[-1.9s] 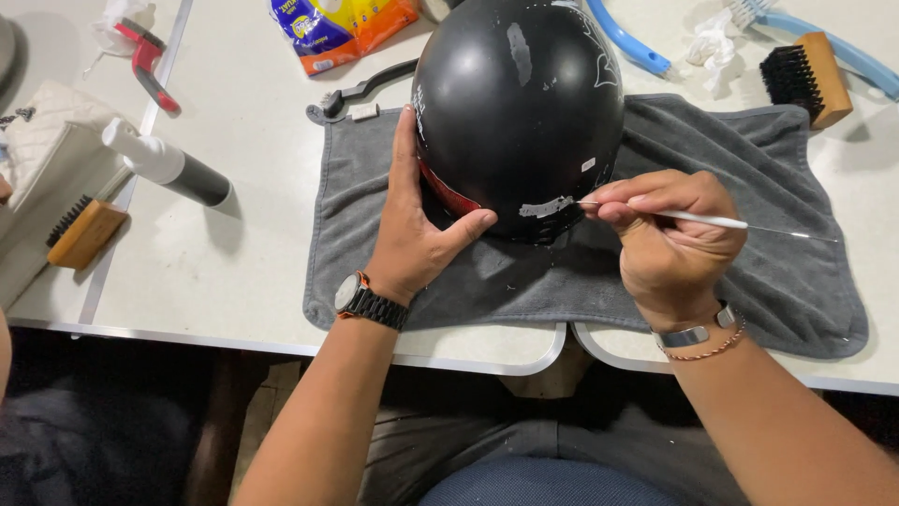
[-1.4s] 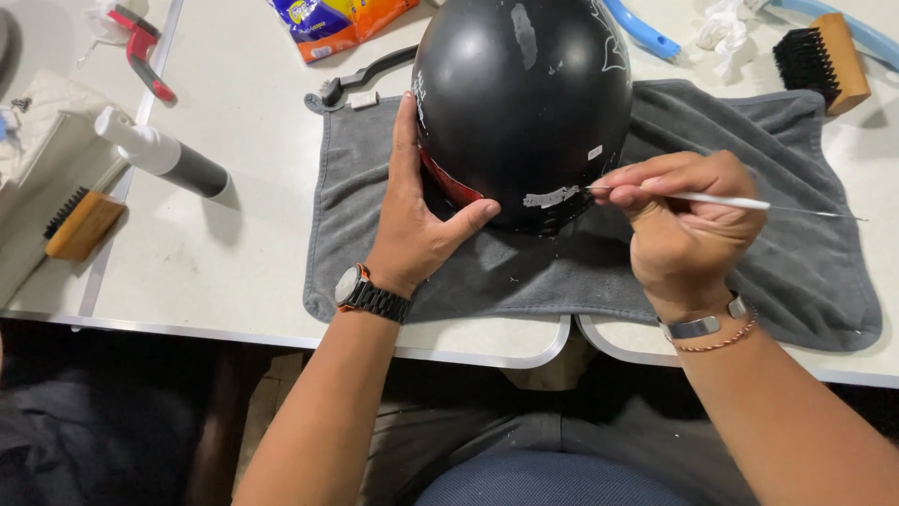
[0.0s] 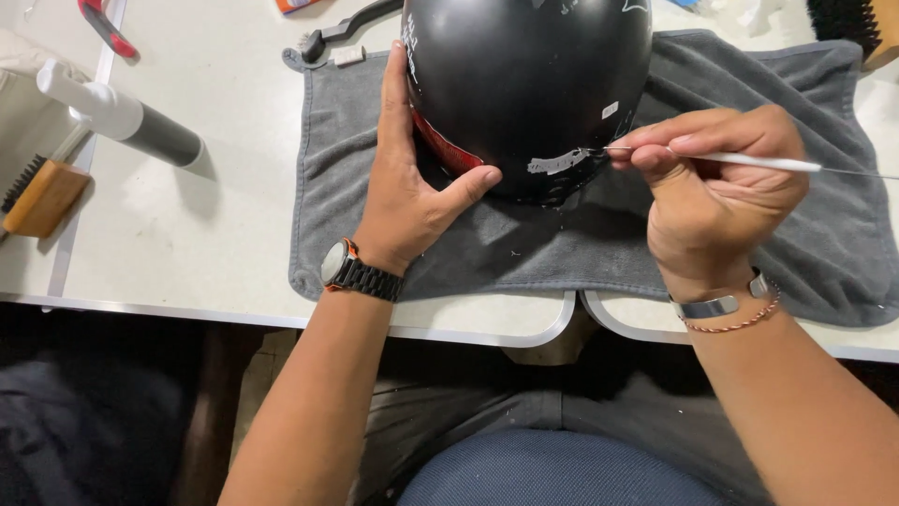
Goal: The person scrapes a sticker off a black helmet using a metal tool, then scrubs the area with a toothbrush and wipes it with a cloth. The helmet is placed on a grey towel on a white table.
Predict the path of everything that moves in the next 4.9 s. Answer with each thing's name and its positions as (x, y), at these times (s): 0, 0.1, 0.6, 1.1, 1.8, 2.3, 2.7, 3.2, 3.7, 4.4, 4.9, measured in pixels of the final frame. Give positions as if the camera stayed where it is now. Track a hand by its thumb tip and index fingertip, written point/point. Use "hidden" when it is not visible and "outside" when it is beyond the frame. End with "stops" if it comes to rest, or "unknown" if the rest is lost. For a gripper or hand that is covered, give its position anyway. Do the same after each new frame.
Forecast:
metal pick tool with white handle: (744, 159) (732, 168) (734, 160) (737, 157) (770, 154) (760, 160) (751, 165) (745, 175) (742, 170) stops
black helmet: (528, 70) (530, 68) (529, 71) (529, 77) (528, 82) (530, 57) (532, 47) (537, 44) (533, 44) (530, 38) (527, 37)
right hand: (634, 130)/(674, 157) (625, 144)/(649, 170) (618, 142)/(672, 157) (618, 135)/(675, 157) (652, 110)/(697, 148) (648, 126)/(682, 153) (635, 134)/(666, 158) (630, 138)/(667, 162) (629, 140)/(667, 156) (624, 149)/(666, 156) (617, 151)/(661, 158)

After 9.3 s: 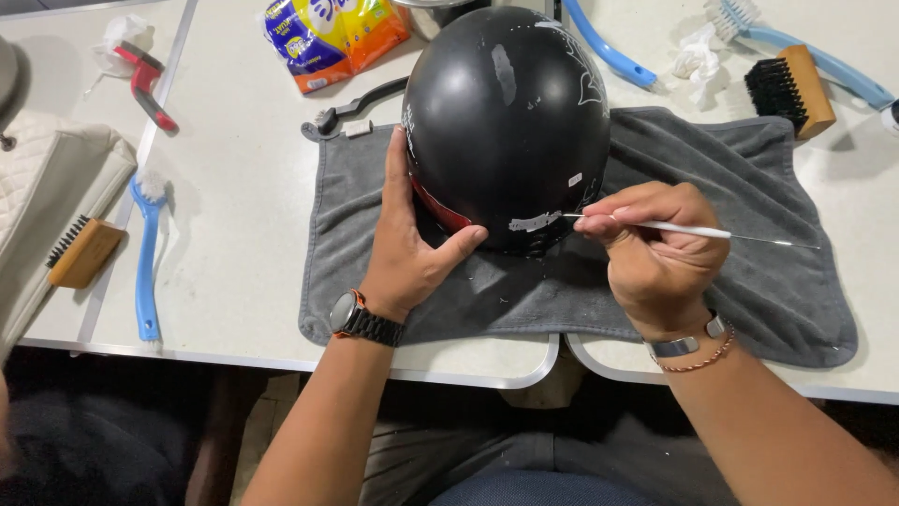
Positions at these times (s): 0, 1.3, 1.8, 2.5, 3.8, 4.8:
metal pick tool with white handle: (678, 228) (664, 231) (637, 225) (656, 185) (613, 184) (613, 184)
bright blue scrub brush with white bristles: (597, 42) (597, 42) (597, 42) (597, 42) (576, 13) (650, 177)
left hand: (483, 229)/(395, 131) (483, 229)/(393, 133) (483, 228)/(395, 133) (483, 233)/(396, 133) (488, 244)/(395, 127) (500, 258)/(430, 134)
right hand: (590, 207)/(622, 221) (578, 212)/(619, 223) (559, 230)/(591, 228) (645, 223)/(657, 179) (563, 34)/(589, 0) (652, 235)/(673, 255)

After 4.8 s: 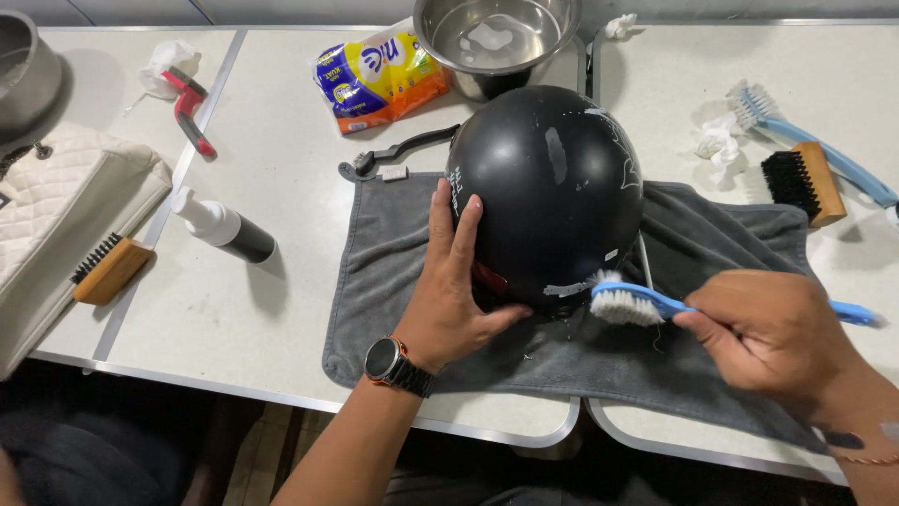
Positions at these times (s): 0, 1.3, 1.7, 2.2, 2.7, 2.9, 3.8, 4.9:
bright blue scrub brush with white bristles: (723, 308) (652, 305) (704, 310) (648, 303) (644, 272) (635, 302) (660, 303) (680, 288)
right hand: (679, 312)/(696, 331) (599, 307)/(633, 326) (660, 309)/(696, 329) (607, 307)/(654, 326) (617, 264)/(667, 292) (597, 309)/(642, 323) (632, 299)/(674, 320) (664, 288)/(684, 307)

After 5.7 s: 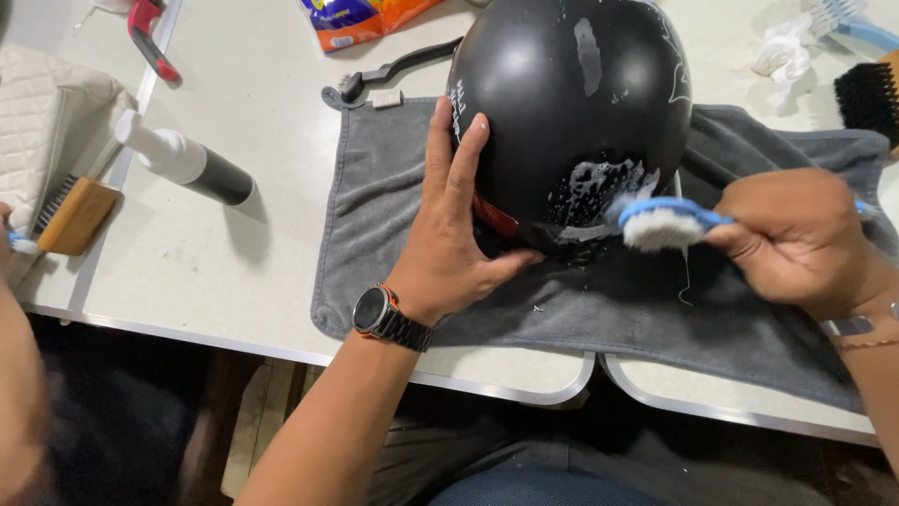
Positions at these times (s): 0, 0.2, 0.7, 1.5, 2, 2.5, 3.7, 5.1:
bright blue scrub brush with white bristles: (742, 221) (749, 209) (720, 242) (711, 240) (696, 232) (700, 238) (759, 228) (706, 246)
right hand: (709, 225)/(727, 246) (720, 210)/(754, 239) (678, 247)/(725, 275) (668, 249)/(701, 275) (644, 241)/(684, 272) (657, 245)/(685, 272) (721, 227)/(753, 261) (663, 256)/(697, 283)

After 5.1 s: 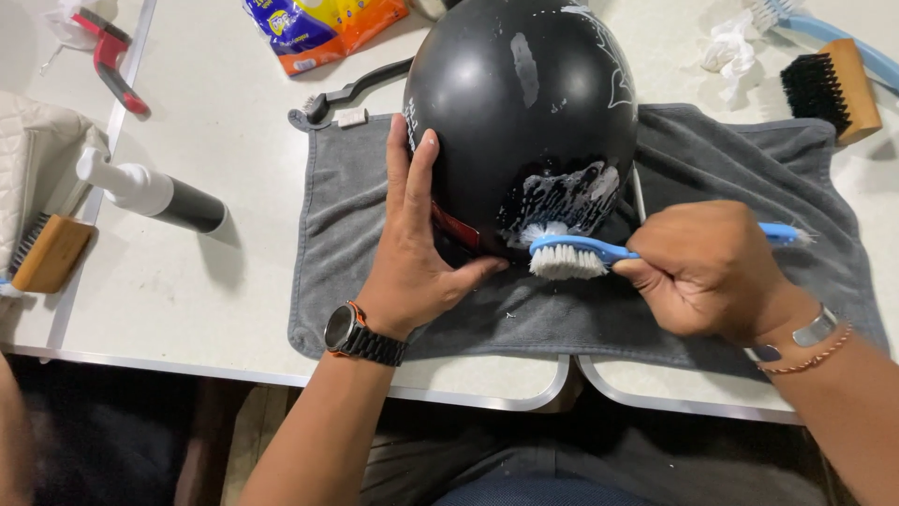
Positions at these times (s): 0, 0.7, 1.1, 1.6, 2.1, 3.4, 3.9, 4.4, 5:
bright blue scrub brush with white bristles: (660, 247) (758, 90) outside outside outside outside outside outside outside
right hand: (619, 259)/(656, 283) (728, 70)/(718, 89) outside outside outside outside outside outside outside

